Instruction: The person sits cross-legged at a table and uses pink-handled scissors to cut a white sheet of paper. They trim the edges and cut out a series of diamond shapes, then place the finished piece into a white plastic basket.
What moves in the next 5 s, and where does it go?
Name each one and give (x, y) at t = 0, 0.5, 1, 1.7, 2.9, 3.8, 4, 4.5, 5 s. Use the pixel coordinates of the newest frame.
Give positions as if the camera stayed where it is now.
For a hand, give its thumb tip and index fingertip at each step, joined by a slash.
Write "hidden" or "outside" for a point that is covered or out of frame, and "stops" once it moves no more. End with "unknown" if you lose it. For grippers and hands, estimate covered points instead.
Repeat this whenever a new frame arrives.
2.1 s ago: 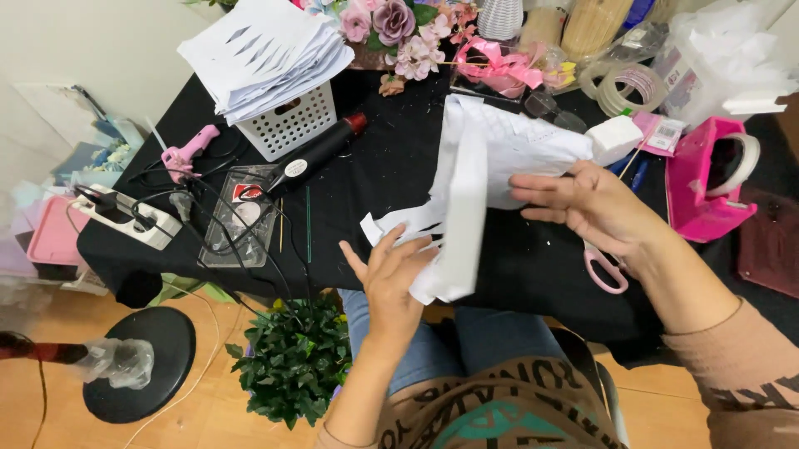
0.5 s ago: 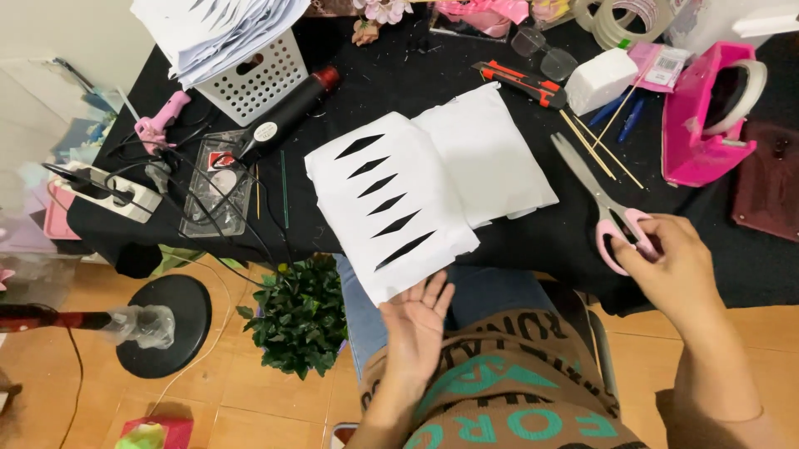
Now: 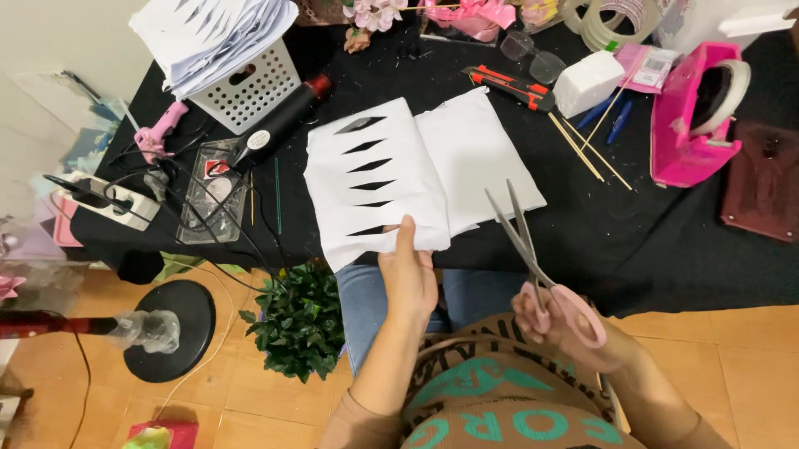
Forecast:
pink-handled scissors: (537, 271) (502, 267) (486, 257) (465, 246) (459, 241) (450, 216) (449, 212) (439, 210) (434, 213)
white paper sheet with diamond cutouts: (375, 185) (373, 181) (372, 182) (375, 185) (374, 186) (367, 203) (363, 214) (361, 220) (354, 227)
left hand: (407, 219)/(404, 208) (388, 223)/(402, 201) (389, 227)/(404, 203) (395, 235)/(414, 214) (399, 243)/(422, 224) (379, 261)/(392, 240) (384, 271)/(395, 250) (390, 275)/(401, 255) (386, 277)/(396, 259)
right hand: (554, 285)/(551, 322) (562, 289)/(509, 320) (539, 277)/(488, 307) (505, 270)/(461, 297) (496, 262)/(458, 288) (481, 231)/(450, 258) (480, 224)/(448, 252) (462, 216)/(447, 248) (456, 220)/(444, 249)

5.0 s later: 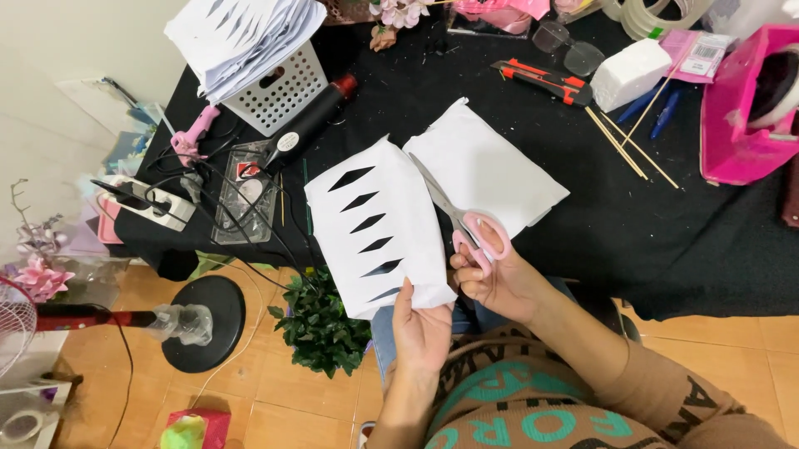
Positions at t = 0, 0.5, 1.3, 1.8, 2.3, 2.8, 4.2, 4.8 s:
pink-handled scissors: (456, 216) (477, 208) (559, 203) (590, 208) stops
white paper sheet with diamond cutouts: (376, 228) (374, 233) (379, 277) (459, 272) (468, 202) (479, 190) (461, 257) (440, 246)
left hand: (407, 279)/(417, 261) (401, 281)/(409, 259) (378, 304)/(361, 304) (404, 328)/(406, 325) (383, 219)/(352, 205) (359, 231)/(357, 210) (428, 325)/(445, 297) (360, 180)/(337, 141)
right hand: (477, 222)/(465, 251) (494, 208)/(475, 235) (583, 241)/(588, 202) (550, 220)/(531, 218) (557, 188)/(565, 180) (567, 177)/(575, 171) (480, 298)/(482, 273) (511, 161)/(507, 148)

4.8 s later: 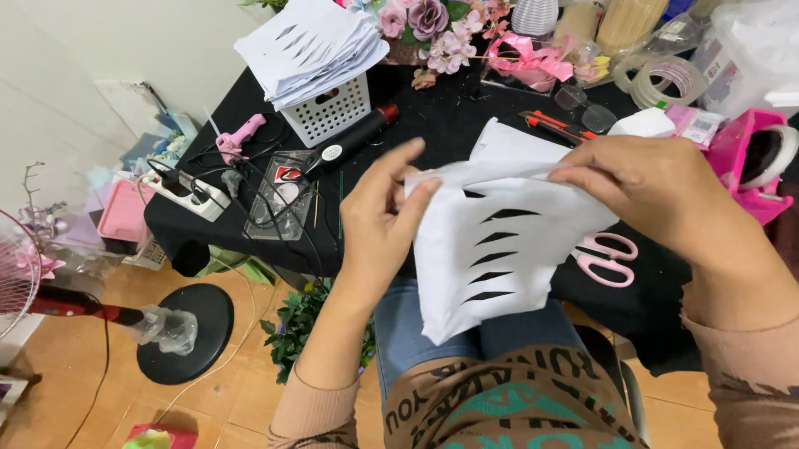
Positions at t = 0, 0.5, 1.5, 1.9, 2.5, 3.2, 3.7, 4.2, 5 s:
white paper sheet with diamond cutouts: (493, 247) (500, 221) (497, 214) (502, 214) (500, 215) (504, 255) (330, 62) (297, 26) (302, 44)
left hand: (433, 181)/(420, 146) (434, 170)/(429, 154) (431, 278)/(466, 264) (439, 276)/(457, 261) (440, 280)/(460, 267) (425, 311)/(463, 304) (309, 156)/(310, 145) (264, 97)/(280, 57) (312, 58)/(298, 75)
right hand: (562, 180)/(558, 170) (503, 170)/(503, 137) (551, 276)/(535, 257) (579, 255)/(559, 262) (579, 274)/(557, 277) (559, 240)/(546, 213) unknown

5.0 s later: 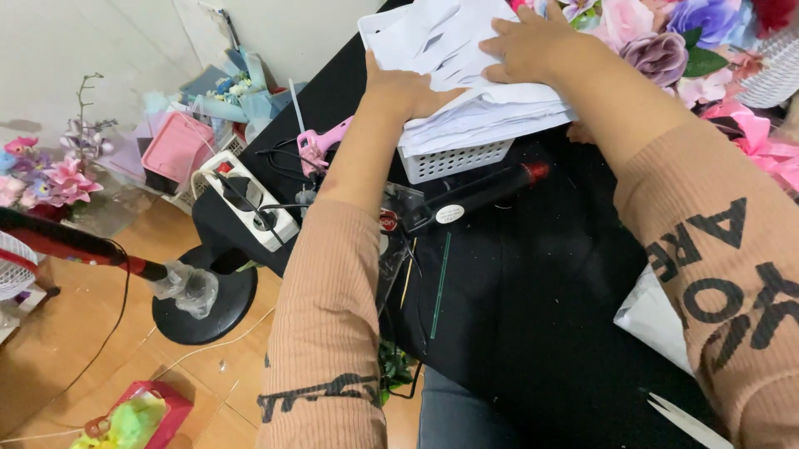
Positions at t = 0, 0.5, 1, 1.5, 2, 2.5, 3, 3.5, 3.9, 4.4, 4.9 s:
pink-handled scissors: (693, 427) (693, 427) (695, 397) (675, 396) outside outside outside outside (611, 437) (605, 429) (603, 429)
white paper sheet with diamond cutouts: (449, 50) (687, 313) stops
white paper-wrapped packet: (655, 318) (655, 318) (697, 297) (769, 278) (622, 339) (647, 394) (647, 398) (658, 400) (673, 400) (681, 405) (688, 408)
left hand: (472, 85)/(430, 88) (494, 149)/(505, 129) (675, 355)/(740, 328) (752, 361)/(775, 313) (633, 390)/(622, 358) outside/(627, 418) outside outside outside outside outside
right hand: (481, 73)/(480, 45) (751, 167)/(748, 142) outside outside outside outside outside outside outside outside outside

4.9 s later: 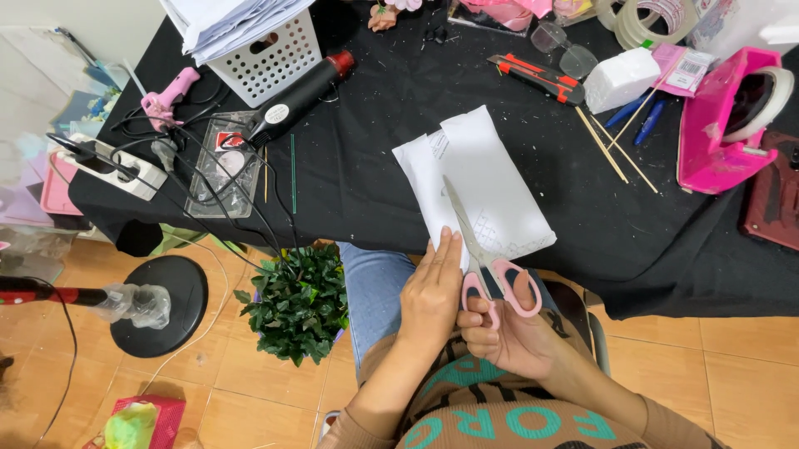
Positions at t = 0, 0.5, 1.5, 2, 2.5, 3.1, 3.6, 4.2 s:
pink-handled scissors: (478, 256) (477, 257) (578, 273) (554, 270) (559, 238) (549, 235) (541, 220) (528, 204)
white paper-wrapped packet: (474, 187) (474, 188) (470, 194) (466, 199) (466, 200) stops
white grid-printed wrapping sheet: hidden hidden (460, 192) (461, 208) stops
left hand: (455, 261)/(455, 237) (454, 261)/(454, 237) (434, 262)/(417, 235) (528, 305)/(505, 259) (505, 274)/(484, 237) (499, 275)/(482, 237) (498, 278)/(481, 237) (490, 282)/(476, 242)
right hand: (524, 270)/(487, 309) (522, 271)/(487, 309) (581, 326)/(578, 314) (586, 328)/(617, 319) (594, 290)/(634, 280) (582, 282)/(623, 276) (574, 264)/(590, 238) (557, 240)/(577, 224)

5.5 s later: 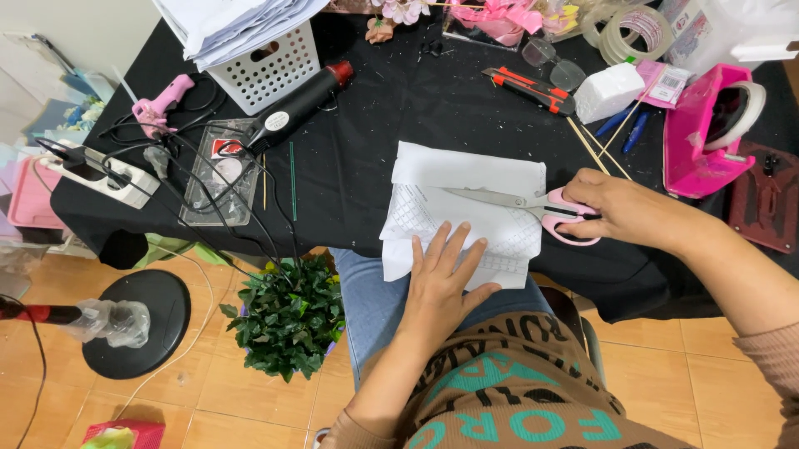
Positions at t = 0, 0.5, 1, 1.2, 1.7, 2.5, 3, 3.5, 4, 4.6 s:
pink-handled scissors: (531, 203) (536, 211) (534, 209) (531, 212) (626, 241) (593, 178) (568, 164) (612, 196) (614, 222) (614, 222)
white paper-wrapped packet: (466, 210) (466, 210) (466, 210) (466, 210) (466, 210) (466, 210) (466, 210) (466, 210) (467, 206) (541, 117)
white grid-printed wrapping sheet: (464, 215) (465, 214) (465, 215) (466, 216) (465, 211) (466, 205) (465, 196) (465, 200) (462, 212) (453, 202)
left hand: (498, 284)/(484, 246) (499, 284)/(485, 245) (500, 284)/(487, 244) (499, 285)/(486, 244) (506, 269)/(485, 237) (510, 265)/(498, 225) (502, 278)/(496, 225) (441, 283)/(450, 271) (443, 282)/(450, 273) (418, 275)/(431, 271)
right hand: (563, 232)/(571, 214) (564, 257)/(578, 237) (542, 245)/(562, 230) (541, 248)/(564, 233) (635, 291)/(664, 278) (599, 225)/(628, 213) (575, 189)/(603, 196) (614, 232)/(641, 229) (499, 265)/(497, 225) (591, 153)/(592, 125)

